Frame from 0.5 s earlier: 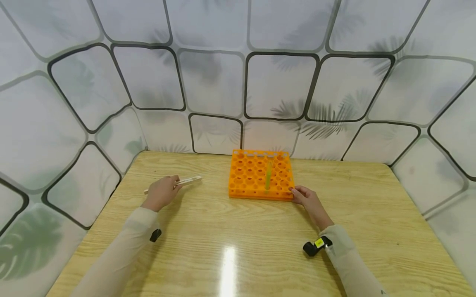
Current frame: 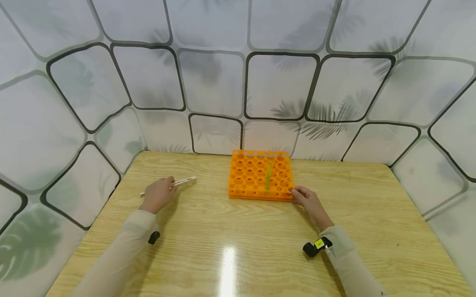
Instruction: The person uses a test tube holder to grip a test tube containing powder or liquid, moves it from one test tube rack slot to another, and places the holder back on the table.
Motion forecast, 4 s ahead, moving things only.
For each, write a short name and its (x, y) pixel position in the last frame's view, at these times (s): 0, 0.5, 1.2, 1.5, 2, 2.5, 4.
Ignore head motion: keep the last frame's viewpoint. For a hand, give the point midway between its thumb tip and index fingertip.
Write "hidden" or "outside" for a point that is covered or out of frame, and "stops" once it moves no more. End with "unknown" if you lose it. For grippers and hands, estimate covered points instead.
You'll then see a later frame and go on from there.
left hand: (176, 186) (172, 187) (171, 189) (171, 190) (171, 192) (171, 195) (174, 191)

